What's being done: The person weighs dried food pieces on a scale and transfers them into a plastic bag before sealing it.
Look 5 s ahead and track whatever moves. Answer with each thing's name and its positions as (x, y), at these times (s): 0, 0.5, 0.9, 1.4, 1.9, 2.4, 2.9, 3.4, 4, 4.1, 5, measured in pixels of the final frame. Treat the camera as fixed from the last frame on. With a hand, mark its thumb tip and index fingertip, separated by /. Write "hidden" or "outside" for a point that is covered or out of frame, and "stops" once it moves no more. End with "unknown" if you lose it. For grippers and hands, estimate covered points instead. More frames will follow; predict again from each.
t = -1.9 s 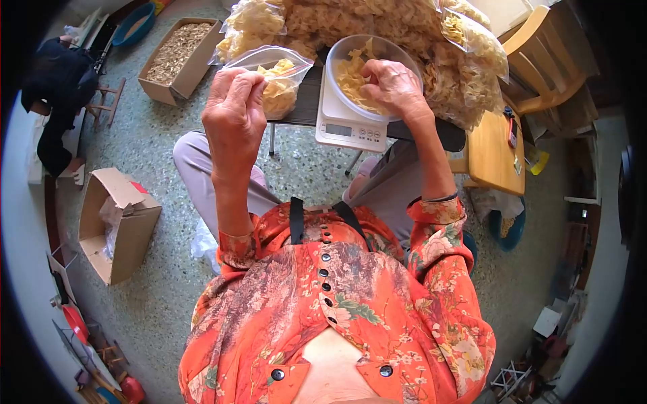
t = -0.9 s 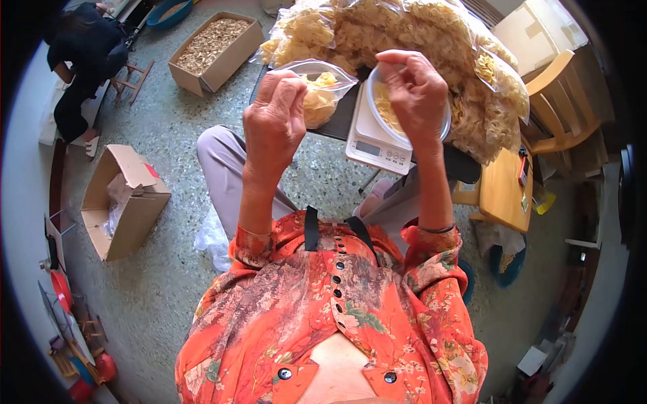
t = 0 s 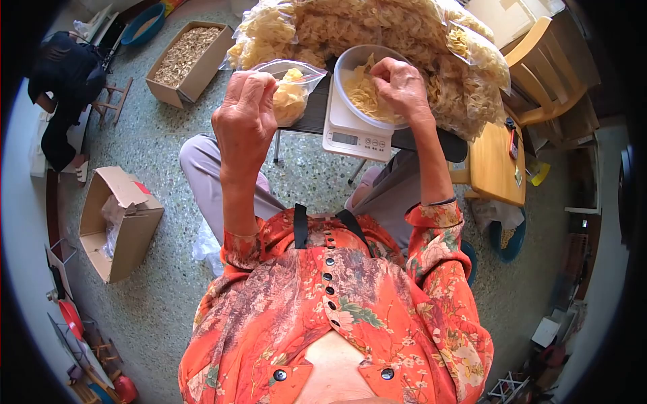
clear plastic zip bag: (288, 93) (289, 91) (279, 93) (283, 96) (288, 91) (294, 87) (301, 81) (296, 81) (291, 83) (288, 86) (275, 95)
small clump of dried yellow food: hidden (384, 57) (281, 78) hidden hidden hidden hidden hidden hidden hidden hidden
bunch of dried yellow food strips: hidden hidden hidden hidden hidden hidden (373, 87) (385, 74) (291, 63) (286, 66) hidden
left hand: (273, 86)/(271, 80) (274, 91)/(273, 82) (268, 90)/(265, 86) (257, 87)/(256, 83) (270, 88)/(268, 84) (289, 87)/(289, 83) (292, 87)/(294, 78) (288, 87)/(289, 79) (279, 85)/(279, 77) (275, 86)/(273, 78) (263, 77)/(258, 72)
right hand: (376, 78)/(376, 70) (392, 52)/(396, 43) (292, 72)/(293, 60) (290, 96)/(292, 77) (370, 93)/(375, 75) (366, 94)/(369, 84) (376, 78)/(377, 77) (398, 65)/(401, 64) (307, 51)/(313, 44) (302, 58)/(304, 52) (290, 95)/(271, 65)

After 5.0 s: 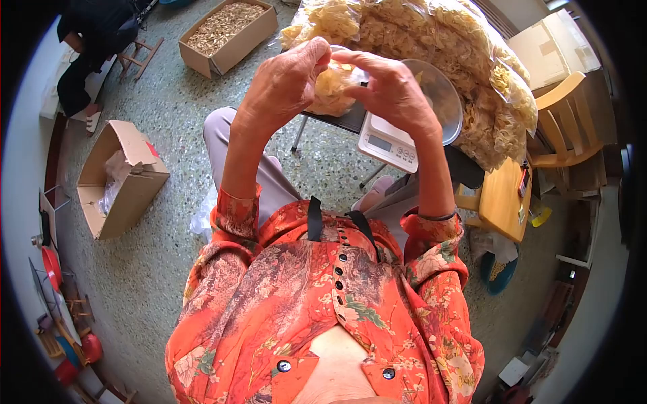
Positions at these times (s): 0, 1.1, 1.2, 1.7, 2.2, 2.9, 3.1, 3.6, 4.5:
clear plastic zip bag: (332, 87) (336, 80) (338, 80) (345, 82) (346, 80) (338, 82) (332, 79) (342, 82) (343, 82)
bunch of dried yellow food strips: hidden hidden hidden hidden (440, 86) (342, 65) hidden hidden hidden
left hand: (324, 66)/(321, 60) (322, 68)/(320, 62) (324, 68)/(324, 63) (332, 73)/(334, 67) (331, 77)/(335, 66) (327, 77)/(328, 67) (326, 73)/(329, 69) (324, 73)/(323, 67) (327, 78)/(332, 70)
right hand: (345, 91)/(335, 57) (423, 118)/(424, 107) (431, 112)/(432, 105) (414, 110)/(414, 103) (444, 90)/(444, 87) (350, 64)/(350, 55) (325, 89)/(335, 78) (429, 93)/(431, 82) (408, 66)/(415, 57)

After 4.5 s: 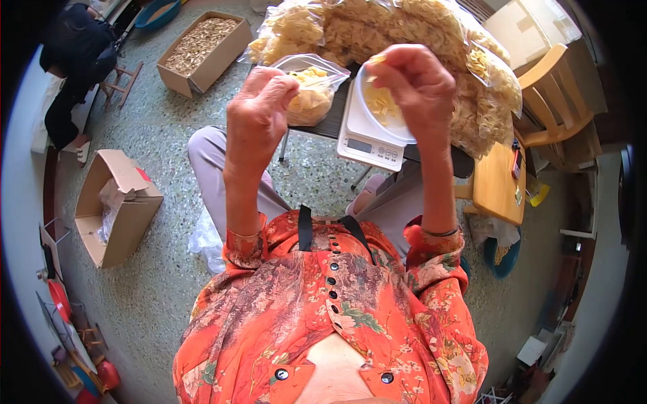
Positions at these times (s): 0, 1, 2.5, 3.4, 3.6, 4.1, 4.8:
long curly dried yellow food pieces: hidden hidden (406, 81) (388, 77) (399, 71) (383, 52) (300, 82)
right hand: (372, 66)/(379, 55) (412, 87)/(411, 85) (417, 78)/(417, 78) (390, 71)/(394, 73) (414, 66)/(414, 67) (395, 47)/(395, 41) (314, 72)/(302, 66)

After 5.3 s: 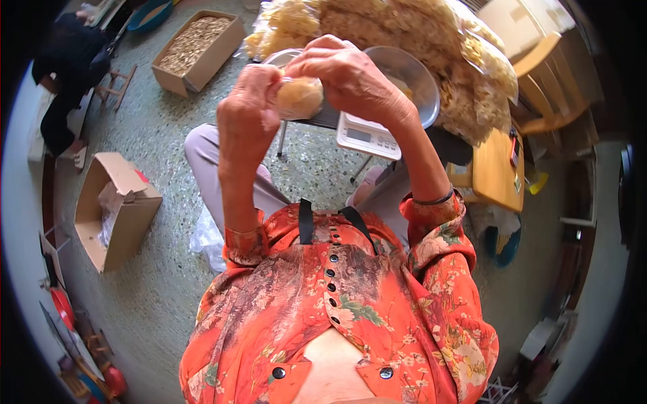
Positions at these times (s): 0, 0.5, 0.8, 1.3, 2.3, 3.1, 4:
bunch of dried yellow food strips: hidden hidden hidden hidden hidden (389, 94) (359, 47)
left hand: (274, 81)/(275, 79) (277, 75)/(277, 72) (286, 81)/(285, 77) (289, 82)/(287, 78) (283, 84)/(282, 78) (287, 85)/(286, 80) (292, 85)/(291, 79)
right hand: (318, 81)/(291, 78) (410, 82)/(408, 76) (398, 95)/(390, 85) (394, 91)/(391, 87) (411, 74)/(407, 68) (393, 81)/(392, 74) (387, 42)/(382, 34)

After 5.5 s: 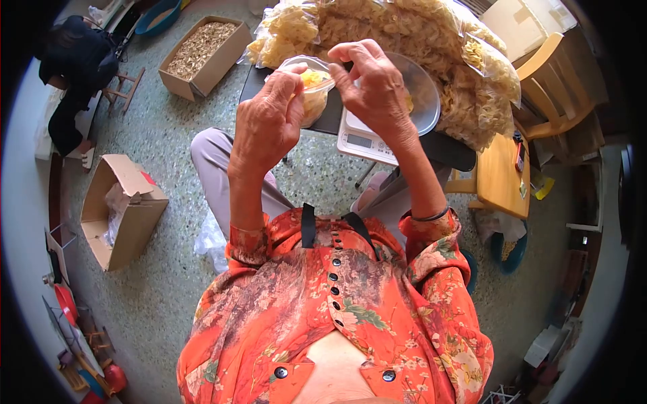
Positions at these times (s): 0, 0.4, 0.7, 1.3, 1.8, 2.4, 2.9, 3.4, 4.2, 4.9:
clear plastic zip bag: (310, 91) (311, 92) (313, 92) (314, 90) (315, 89) (314, 83) (311, 82) (309, 85) (295, 82) (303, 90)
bunch of dried yellow food strips: hidden hidden hidden hidden hidden hidden hidden (400, 87) (290, 69) hidden
left hand: (300, 96)/(299, 85) (302, 87)/(296, 81) (296, 85)/(297, 80) (296, 82)/(296, 79) (300, 86)/(299, 80) (298, 88)/(301, 79) (289, 95)/(302, 77) stops
right hand: (336, 69)/(336, 60) (336, 61)/(337, 55) (382, 110)/(384, 88) (386, 90)/(384, 84) (404, 115)/(394, 99) (377, 93)/(391, 83) (379, 99)/(384, 92) (403, 76)/(405, 74) (306, 68)/(306, 56) (369, 63)/(368, 58)

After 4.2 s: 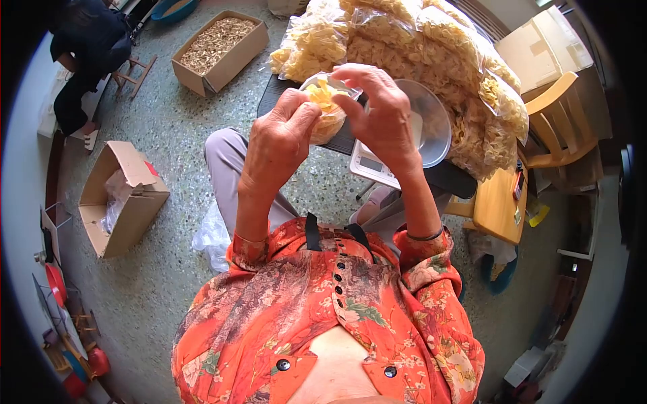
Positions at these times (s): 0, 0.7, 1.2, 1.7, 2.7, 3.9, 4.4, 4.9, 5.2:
clear plastic zip bag: (326, 107) (330, 115) (341, 114) (341, 111) (338, 117) stops
left hand: (317, 116)/(317, 112) (314, 114)/(316, 106) (324, 112)/(325, 108) (325, 113)/(326, 109) (324, 120)/(330, 113) stops
right hand: (337, 94)/(339, 83) (396, 97)/(395, 91) (394, 131)/(401, 125) (391, 128)/(394, 127) (425, 120)/(425, 116) (404, 103)/(402, 96) (407, 113)/(409, 109) (409, 144)/(409, 131) (403, 134)/(400, 123)

